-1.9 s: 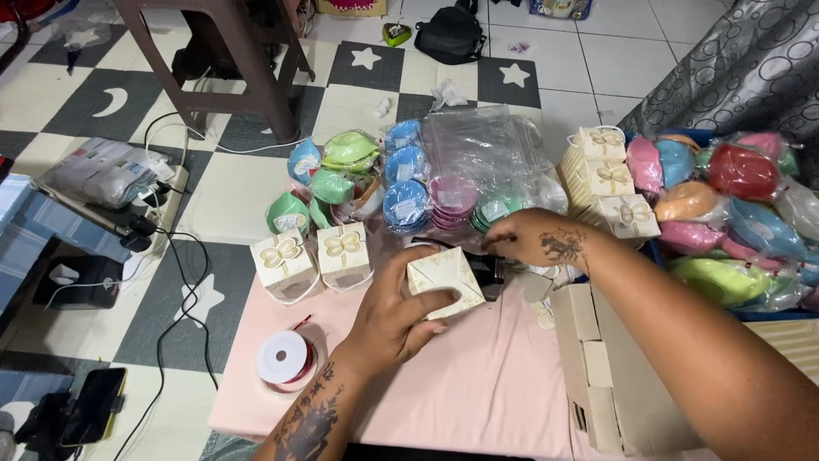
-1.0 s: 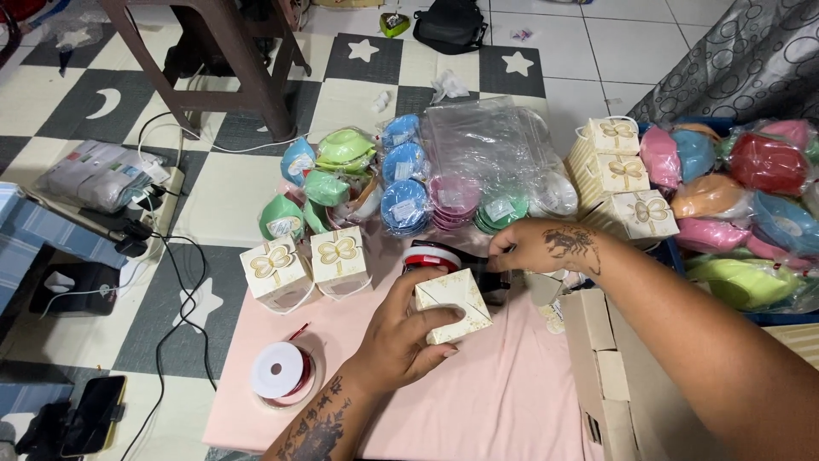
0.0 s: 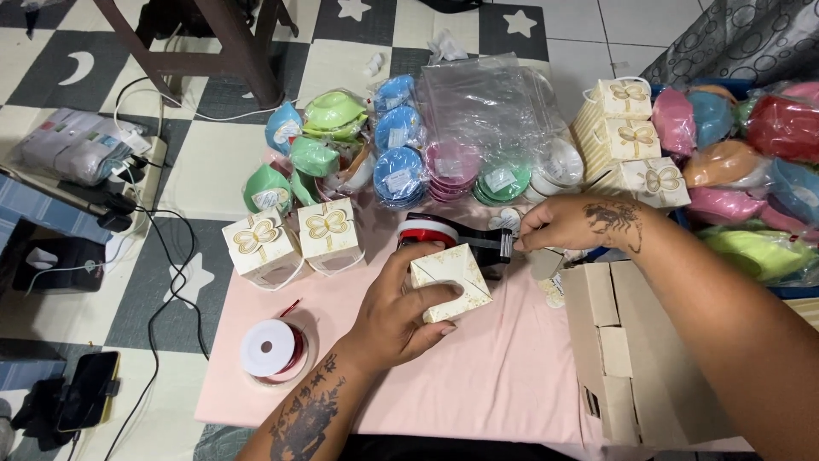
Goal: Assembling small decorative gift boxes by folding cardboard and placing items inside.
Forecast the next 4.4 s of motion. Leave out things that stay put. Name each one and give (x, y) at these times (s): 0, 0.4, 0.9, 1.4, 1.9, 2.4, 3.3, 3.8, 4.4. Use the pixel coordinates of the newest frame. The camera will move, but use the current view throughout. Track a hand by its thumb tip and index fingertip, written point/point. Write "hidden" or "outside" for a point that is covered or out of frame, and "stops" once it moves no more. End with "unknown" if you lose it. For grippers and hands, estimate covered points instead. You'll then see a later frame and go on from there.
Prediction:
cream and gold gift box: (450, 283) (450, 282) (457, 294) (468, 319) (466, 323) (468, 324) stops
left hand: (449, 324)/(457, 291) (449, 326)/(457, 293) (449, 341)/(453, 307) (459, 363)/(457, 328) (462, 368)/(437, 320) (464, 368)/(440, 320) (462, 368)/(466, 321) (462, 366)/(469, 318) (469, 364)/(471, 321)
right hand: (519, 249)/(523, 253) (517, 249)/(521, 253) (537, 235)/(528, 242) (498, 318)/(473, 307) (492, 329)/(479, 296) (489, 321)/(478, 293) (489, 320)/(477, 290) (491, 316)/(478, 284) (488, 313)/(489, 276)

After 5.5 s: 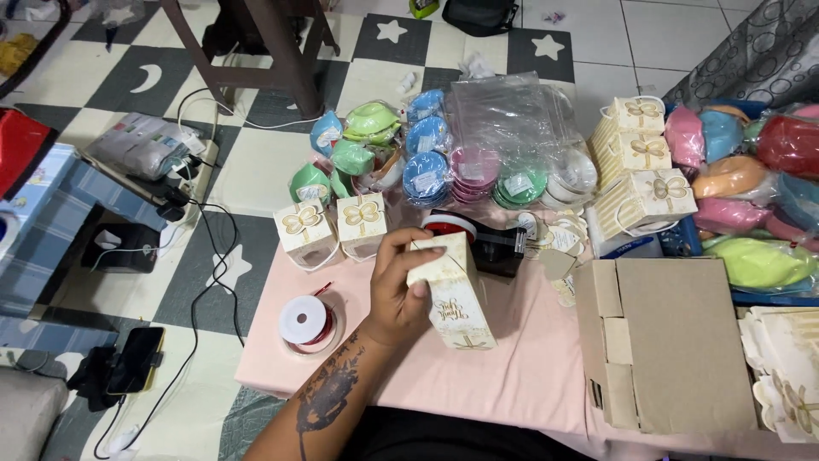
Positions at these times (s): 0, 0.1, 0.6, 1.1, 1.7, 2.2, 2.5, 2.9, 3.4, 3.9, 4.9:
cream and gold gift box: (453, 292) (457, 295) (462, 312) (456, 347) (524, 355) (510, 349) (496, 374) (485, 356) (512, 407) (483, 310) (501, 321)
brown cardboard carton with dividers: (665, 343) (665, 343) (665, 343) (665, 343) (665, 343) (665, 343) (665, 343) (665, 343) (665, 343) (665, 343) (718, 339)
left hand: (418, 285)/(440, 253) (414, 278)/(433, 250) (385, 261)/(406, 259) (426, 282)/(453, 293) (474, 387)/(474, 295) (492, 379)/(451, 299) (477, 373)/(428, 314) (469, 380)/(433, 300) (487, 393)/(471, 348) (487, 346)/(449, 287) (489, 356)/(448, 294)

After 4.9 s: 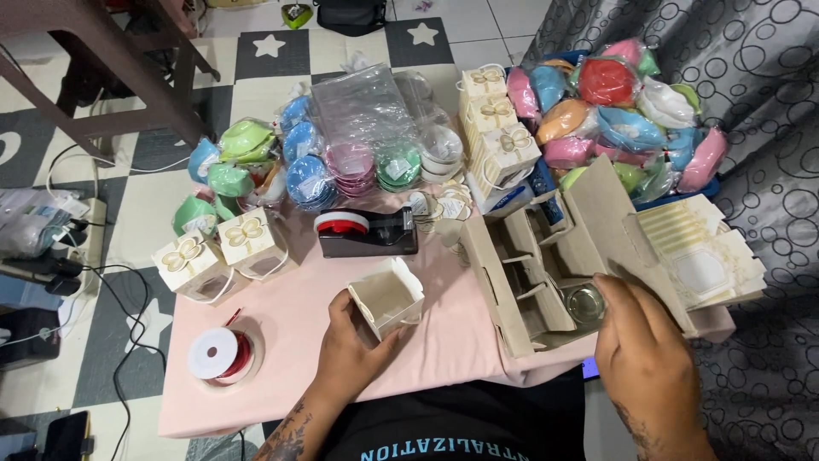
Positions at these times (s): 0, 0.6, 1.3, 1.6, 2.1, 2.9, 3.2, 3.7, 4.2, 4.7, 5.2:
brown cardboard carton with dividers: (563, 266) (563, 266) (549, 273) (547, 263) (510, 274) (528, 266) (537, 209) (465, 172) (366, 136) (338, 158) (427, 204)
clear drinking glass: (584, 305) (579, 304) (573, 303) (563, 302) (543, 308) (559, 318) (561, 287) (493, 238) (517, 258) (480, 299) hidden
left hand: (403, 335)/(357, 289) (401, 337)/(356, 290) (398, 337)/(358, 289) (400, 337)/(359, 290) (401, 337)/(360, 290) (374, 382)/(318, 320) (411, 318)/(335, 207) (409, 258)/(298, 153) (342, 220)/(231, 149) (293, 224)/(277, 160) (416, 288)/(313, 185)
right hand: (611, 303)/(599, 279) (593, 330)/(585, 293) (568, 323)/(577, 272) (550, 317)/(569, 278) (540, 323)/(557, 281) (551, 335)/(576, 303) (545, 312)/(589, 269) (491, 265)/(521, 236) (548, 302)/(575, 262) (488, 317)/(481, 286) (490, 324)/(554, 161)

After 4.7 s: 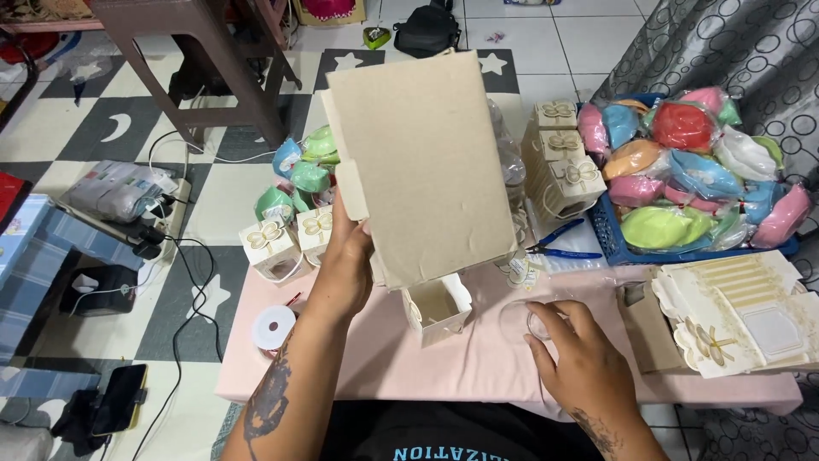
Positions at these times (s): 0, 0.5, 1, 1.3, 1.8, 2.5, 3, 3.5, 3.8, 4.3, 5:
cream and gold gift box: (436, 309) (436, 309) (436, 309) (436, 309) (436, 309) (436, 309) (436, 309) (436, 309) (436, 309) (435, 305) (427, 281)
brown cardboard carton with dividers: (422, 169) (503, 218) (515, 223) (516, 224) (526, 226) (609, 151) (657, 94) (649, 118) (647, 118) (663, 110) (663, 110)
clear drinking glass: (527, 321) hidden hidden hidden hidden (544, 308) (544, 308) (544, 308) (544, 308) (544, 308) (526, 293)
left hand: (376, 221)/(365, 164) (478, 295)/(401, 189) (501, 318)/(419, 202) (503, 323)/(420, 203) (497, 354)/(440, 213) (459, 323)/(455, 248) (417, 331)/(409, 280) (450, 363)/(411, 289) (455, 350)/(411, 289) (456, 347)/(396, 278) (402, 288)/(442, 283)
right hand: (533, 341)/(530, 309) (550, 337)/(629, 195) (525, 298)/(607, 173) (516, 304)/(604, 174) (515, 307)/(611, 180) (594, 222)/(721, 67) (614, 77)/(682, 9) (594, 80)/(661, 43) (596, 79)/(659, 39) (532, 216)/(556, 150) (539, 278)/(534, 287)

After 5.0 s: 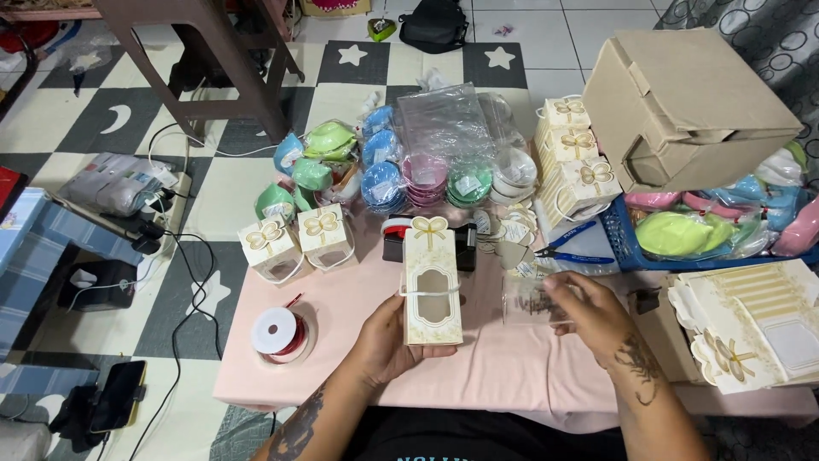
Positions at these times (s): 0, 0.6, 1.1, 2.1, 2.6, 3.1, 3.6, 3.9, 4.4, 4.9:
cream and gold gift box: (431, 284) (438, 293) (432, 300) (446, 327) (459, 325) (457, 307) (458, 320) (462, 333) (463, 340) (467, 340)
clear drinking glass: (535, 298) (524, 301) (528, 308) (539, 264) (500, 281) (446, 311) (442, 322) (443, 334) (443, 344) (443, 341)
left hand: (405, 290)/(447, 285) (420, 306)/(429, 264) (415, 316)/(423, 270) (431, 333)/(449, 287) (438, 341)/(447, 289) (424, 309)/(425, 266) (425, 303)/(429, 270) (429, 312)/(435, 276) (436, 322)/(440, 282) (430, 310)/(444, 289)
right hand: (548, 283)/(542, 291) (540, 284)/(520, 260) (547, 284)/(517, 268) (588, 281)/(568, 289) (523, 308)/(517, 301) (513, 307)/(501, 302) (503, 342)/(487, 314) (521, 363)/(488, 326) (501, 335)/(483, 342) (503, 347)/(487, 329)

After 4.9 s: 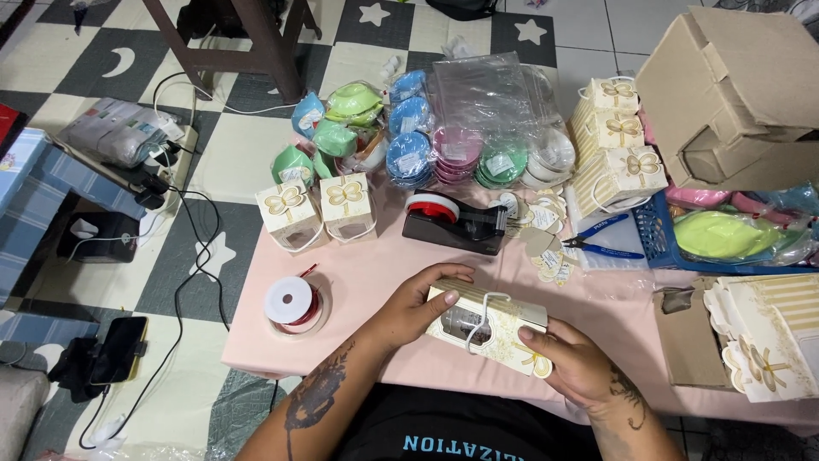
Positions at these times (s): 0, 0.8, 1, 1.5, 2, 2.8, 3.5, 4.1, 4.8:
cream and gold gift box: (490, 327) (490, 332) (489, 325) (490, 321) (499, 308) (463, 293) (481, 303) (482, 300) (481, 311)
clear drinking glass: (466, 327) (466, 333) (467, 329) (466, 330) (473, 322) (474, 313) (476, 304) stops
left hand: (456, 294)/(469, 273) (464, 329)/(470, 287) (464, 329)/(465, 284) (467, 330)/(467, 282) (473, 334)/(464, 261) (461, 330)/(459, 283) (462, 340)/(456, 284) (455, 325)/(465, 319) (467, 345)/(468, 334)
right hand: (524, 336)/(506, 315) (512, 348)/(492, 313) (520, 325)/(500, 309) (527, 326)/(495, 303) (527, 314)/(509, 292) (438, 336)/(457, 325) (506, 347)/(519, 300) (513, 329)/(505, 320) (512, 341)/(501, 343)

